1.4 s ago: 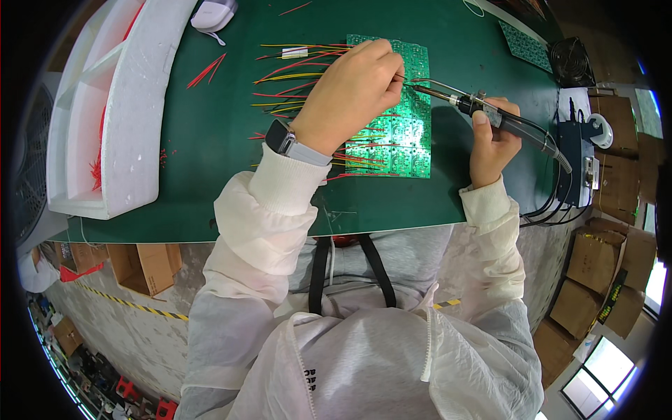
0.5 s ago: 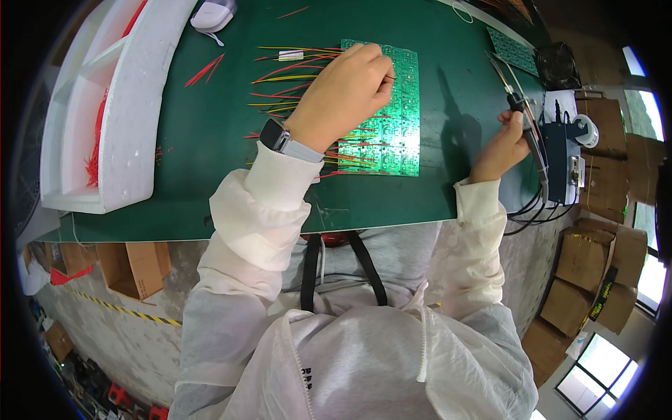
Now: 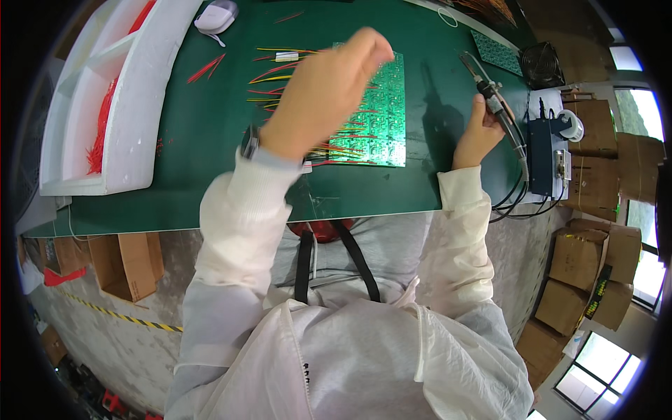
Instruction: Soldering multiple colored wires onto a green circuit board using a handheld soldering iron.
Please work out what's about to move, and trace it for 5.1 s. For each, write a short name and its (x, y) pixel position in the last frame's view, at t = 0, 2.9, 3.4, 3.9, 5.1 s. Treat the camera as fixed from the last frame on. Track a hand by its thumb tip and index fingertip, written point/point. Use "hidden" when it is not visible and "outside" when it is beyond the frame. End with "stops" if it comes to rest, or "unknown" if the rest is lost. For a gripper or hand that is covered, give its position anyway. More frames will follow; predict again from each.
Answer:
soldering iron with solder feeder: (491, 98) (450, 108) (454, 105) (449, 101) (466, 100)
left hand: (381, 66)/(377, 63) (373, 82)/(375, 75) unknown
right hand: (478, 97)/(495, 95) (444, 103)/(455, 93) (448, 103)/(465, 84) (445, 103)/(464, 80) (451, 98)/(470, 93)

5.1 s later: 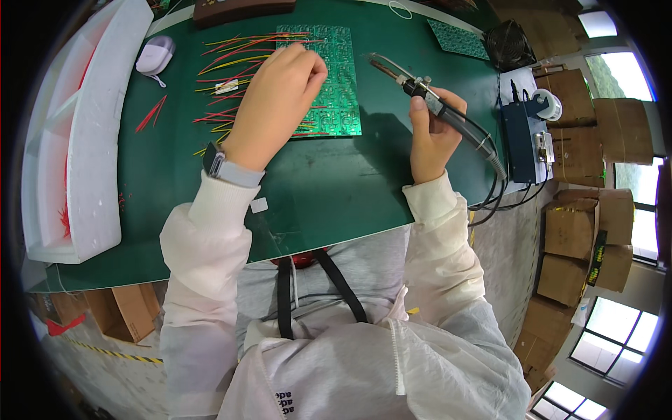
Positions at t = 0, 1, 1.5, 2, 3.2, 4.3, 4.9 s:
soldering iron with solder feeder: (428, 99) (415, 90) (415, 91) (415, 90) (413, 88) (411, 91) (409, 93)
right hand: (411, 100)/(432, 91) (398, 91)/(412, 84) (401, 90)/(414, 85) (396, 91)/(411, 84) (396, 92)/(409, 86) stops

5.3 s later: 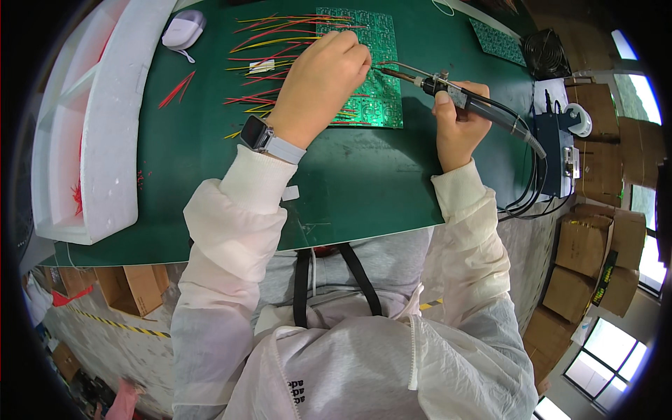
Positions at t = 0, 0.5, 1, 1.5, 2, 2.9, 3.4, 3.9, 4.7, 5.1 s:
soldering iron with solder feeder: (452, 92) (482, 88) (480, 91) (475, 90) (478, 92) (474, 94) (472, 93) (471, 92) (470, 90) (471, 102)
left hand: (365, 67)/(361, 63) (364, 64)/(361, 62) (283, 53)/(282, 30) (44, 159)/(45, 153) (68, 152)/(66, 145) (64, 153)/(65, 145) (49, 148)/(53, 144) (46, 152)/(45, 146) (360, 81)/(358, 75) (358, 81)/(356, 74)
right hand: (435, 94)/(451, 87) (467, 82)/(479, 81) (466, 79)/(477, 79) (465, 81)/(473, 82) (466, 82)/(476, 85) (460, 84)/(469, 86) unknown

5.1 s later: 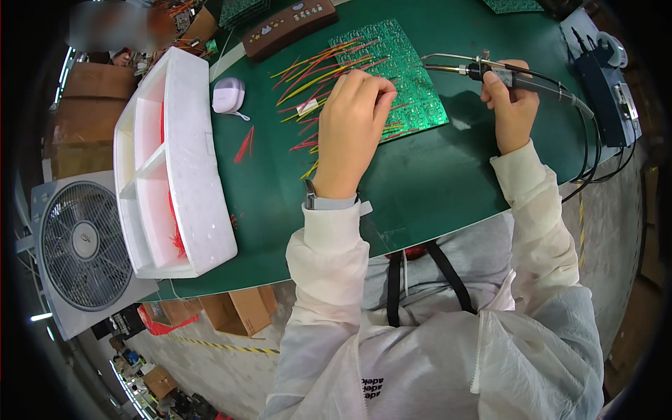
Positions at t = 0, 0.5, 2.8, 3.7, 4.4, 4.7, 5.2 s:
soldering iron with solder feeder: (499, 75) (495, 85) (491, 90) stops
left hand: (389, 94)/(384, 89) (396, 101)/(392, 97) (397, 103)/(393, 97) (395, 102)/(393, 98) stops
right hand: (483, 74)/(493, 69) (484, 82)/(491, 76) (481, 90)/(487, 80) stops

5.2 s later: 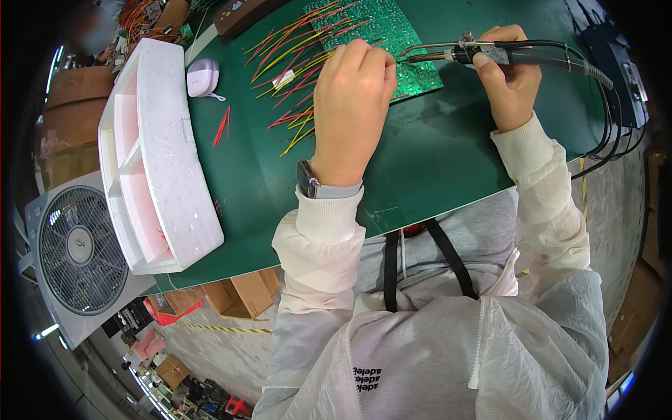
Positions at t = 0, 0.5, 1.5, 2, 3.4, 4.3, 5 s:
soldering iron with solder feeder: (488, 55) (490, 53) (490, 53) (492, 53) (516, 25) (490, 35) (487, 38)
right hand: (478, 57)/(484, 46) (480, 56)/(487, 44) (480, 56)/(486, 44) (481, 56)/(487, 45) (489, 14)/(503, 11) (462, 30)/(476, 21) (456, 32)/(470, 23)

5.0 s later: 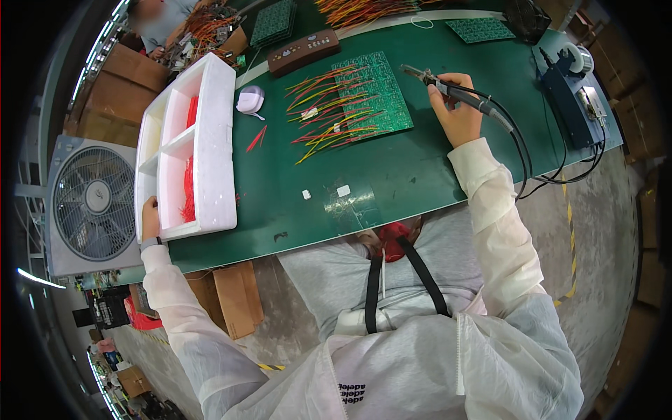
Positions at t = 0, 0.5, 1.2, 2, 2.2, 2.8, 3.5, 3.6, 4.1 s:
soldering iron with solder feeder: (452, 91) (452, 92) (453, 93) (469, 112) (469, 110) (462, 107) (470, 123) (468, 128) (466, 129)
thin black wire: hidden hidden hidden hidden hidden (339, 139) (381, 130) stops
left hand: (162, 201)/(163, 199) (155, 199)/(155, 200) (147, 194)/(147, 193) (147, 194)/(147, 193) (143, 193)/(143, 192) (329, 144)/(330, 140) (382, 131)/(380, 127) stops

